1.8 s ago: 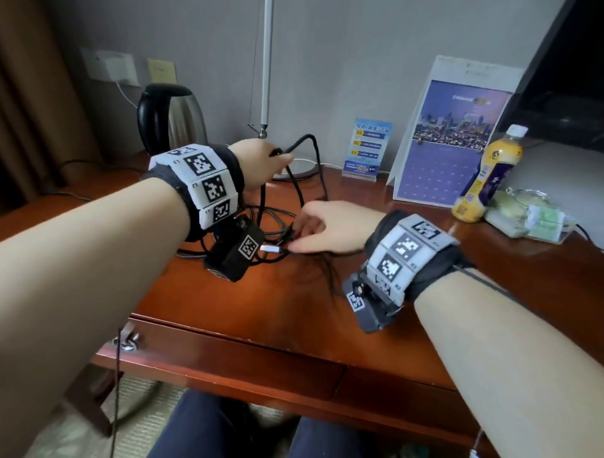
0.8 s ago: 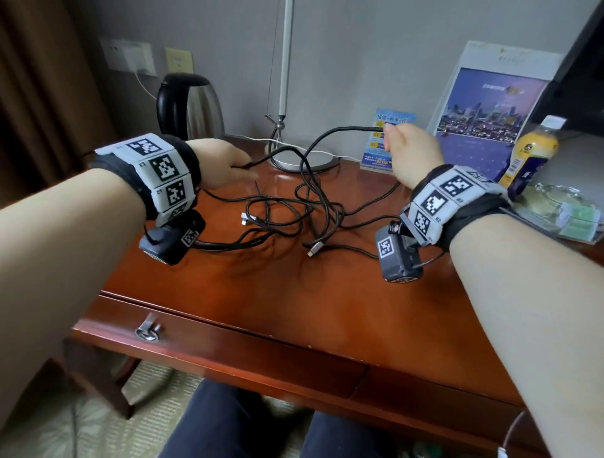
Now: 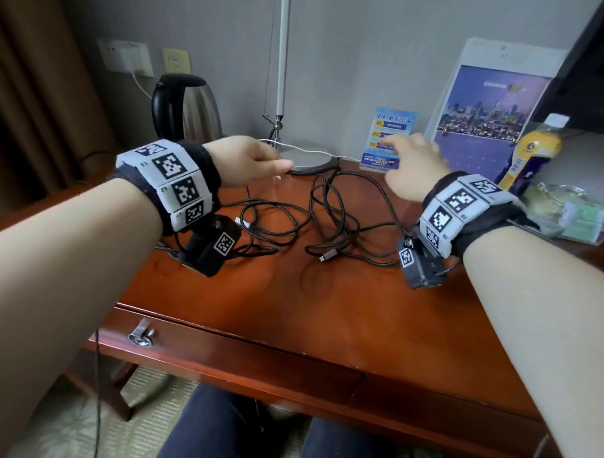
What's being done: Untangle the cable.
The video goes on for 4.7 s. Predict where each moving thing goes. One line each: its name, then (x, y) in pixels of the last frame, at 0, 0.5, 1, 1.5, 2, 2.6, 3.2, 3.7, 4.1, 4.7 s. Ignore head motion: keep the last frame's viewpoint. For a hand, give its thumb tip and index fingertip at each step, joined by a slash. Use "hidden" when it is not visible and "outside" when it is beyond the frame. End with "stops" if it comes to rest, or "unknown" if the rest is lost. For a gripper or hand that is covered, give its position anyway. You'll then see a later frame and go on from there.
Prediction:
long black cable: (321, 217) (311, 200) (277, 233) (295, 226) (296, 226) (300, 220) (305, 220) (305, 221) (307, 220) (304, 224)
left hand: (293, 160)/(283, 177) (259, 166)/(244, 182) (264, 195)/(262, 190) (265, 184)/(271, 185) (266, 179)/(271, 184) (274, 182)/(275, 195) (279, 186)/(280, 196) (286, 190)/(290, 202) (283, 186)/(287, 197) (278, 181)/(280, 186)
right hand: (396, 170)/(387, 139) (348, 157)/(337, 165) (277, 206)/(266, 206) (366, 155)/(354, 173) (332, 170)/(321, 172) (356, 156)/(349, 157) (343, 166)/(334, 149) (324, 176)/(308, 168) (336, 168)/(331, 166) (323, 173)/(314, 151)

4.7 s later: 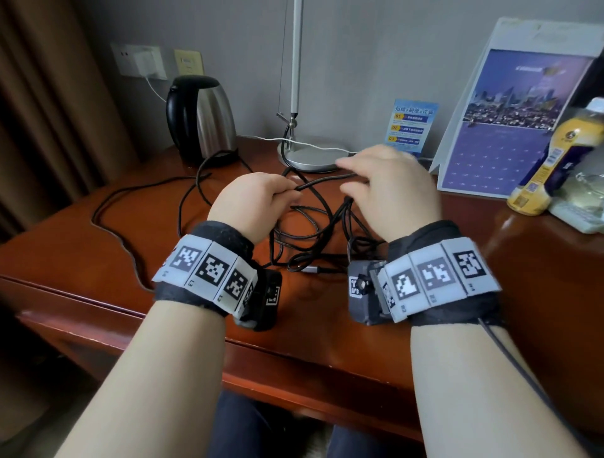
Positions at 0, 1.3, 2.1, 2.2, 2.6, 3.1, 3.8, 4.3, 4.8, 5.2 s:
left hand: (298, 185)/(299, 190) (296, 199)/(295, 206) (300, 193)/(296, 189) (308, 192)/(304, 191) (298, 192)/(294, 189) (294, 188)/(291, 189) (301, 179)/(296, 184) (315, 172)/(312, 180) (306, 175)/(306, 178) (310, 172)/(309, 172)
right hand: (345, 175)/(335, 152) (372, 160)/(353, 159) (357, 185)/(350, 178) (328, 202)/(323, 192) (351, 179)/(347, 161) (372, 160)/(360, 159) (326, 162)/(321, 162) (339, 157)/(326, 153) (342, 154)/(335, 158) (357, 147)/(345, 155)

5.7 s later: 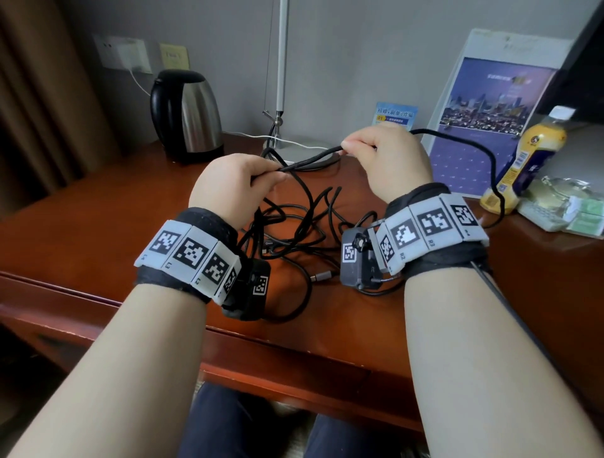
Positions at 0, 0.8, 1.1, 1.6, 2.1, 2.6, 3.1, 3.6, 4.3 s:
long black cable: (307, 222) (306, 216) (303, 213) (297, 213) (299, 209) (299, 207) (293, 211) (293, 213) (294, 217)
left hand: (285, 166)/(284, 162) (287, 147)/(286, 152) (288, 140)/(283, 150) (283, 139)/(284, 157) (288, 135)/(286, 148) (297, 120)/(280, 146) (277, 133)/(277, 152) (275, 153)/(275, 157) (270, 160)/(271, 162)
right hand: (347, 133)/(339, 142) (325, 125)/(324, 143) (310, 119)/(317, 141) (311, 116)/(308, 124) (315, 111)/(308, 117) (330, 129)/(314, 129) (345, 145)/(341, 145) (358, 147)/(346, 143) (316, 161)/(315, 140)

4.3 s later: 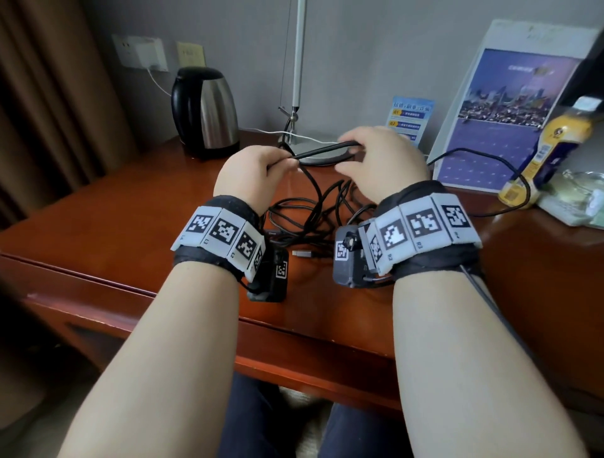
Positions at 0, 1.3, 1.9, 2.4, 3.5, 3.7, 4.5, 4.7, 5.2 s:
long black cable: (316, 210) (344, 198) (339, 197) (341, 197) (337, 205) stops
left hand: (294, 153)/(294, 155) (323, 121)/(320, 138) (296, 129)/(291, 143) (300, 136)/(297, 146) (308, 137)/(303, 145) (294, 143)/(288, 150) (306, 137)/(301, 147) (309, 136)/(305, 142) (295, 141)/(289, 152)
right hand: (339, 154)/(338, 134) (371, 115)/(370, 100) (417, 79)/(407, 89) (409, 67)/(413, 89) (346, 116)/(341, 127) (391, 100)/(382, 113) (382, 120)/(379, 121) (355, 104)/(358, 117) (392, 124)/(390, 128)

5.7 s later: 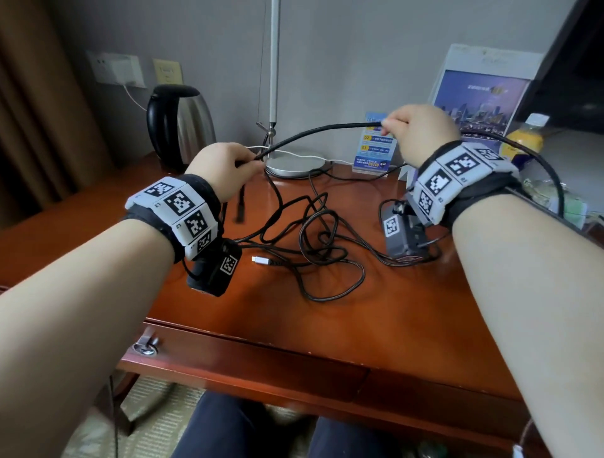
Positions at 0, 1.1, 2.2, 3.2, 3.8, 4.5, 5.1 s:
long black cable: (316, 222) (281, 224) (293, 220) (250, 166) (264, 154) (274, 165) (262, 177)
left hand: (264, 157)/(255, 164) (174, 148)/(172, 135) (266, 265)/(239, 223) (216, 165)/(206, 158) (225, 254)/(227, 229) (237, 230)/(236, 218) (197, 195)/(231, 193)
right hand: (389, 120)/(381, 133) (386, 208)/(393, 202) (335, 96)/(332, 131) (246, 161)/(257, 167) (374, 131)/(365, 141) (355, 174)/(357, 160) (315, 117)/(309, 140)

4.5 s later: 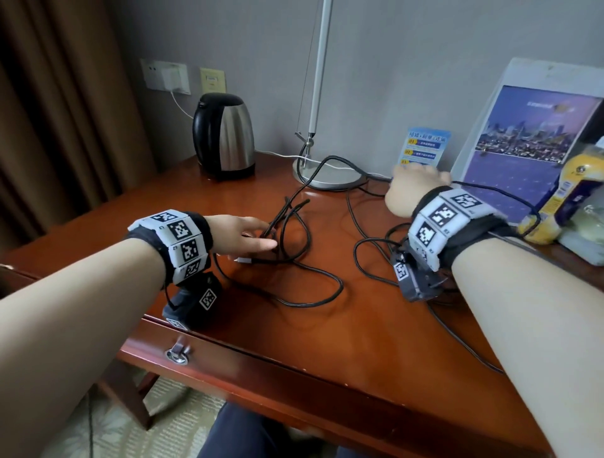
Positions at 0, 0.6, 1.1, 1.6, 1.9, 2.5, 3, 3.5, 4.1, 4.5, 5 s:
long black cable: (316, 179) (304, 191) (326, 205) (359, 212) (367, 221) (342, 139) (300, 192) (354, 232) (334, 203) (332, 224) (329, 236)
left hand: (275, 244)/(273, 230) (238, 205)/(270, 205) (280, 226)/(267, 191) (338, 208)/(335, 196) (347, 201)/(355, 206) (255, 166)/(255, 181) (296, 204)/(291, 190) (333, 273)/(333, 240) (316, 193)/(318, 178) (313, 168)/(315, 169) (303, 172)/(308, 175)
right hand: (401, 193)/(402, 178) (364, 133)/(355, 156) (416, 116)/(410, 139) (475, 44)/(456, 73) (452, 57)/(439, 88) (436, 162)/(426, 169) (398, 101)/(390, 137) (380, 135)/(357, 141) (386, 182)/(373, 160) (328, 197)/(319, 199) (330, 212)/(319, 213)

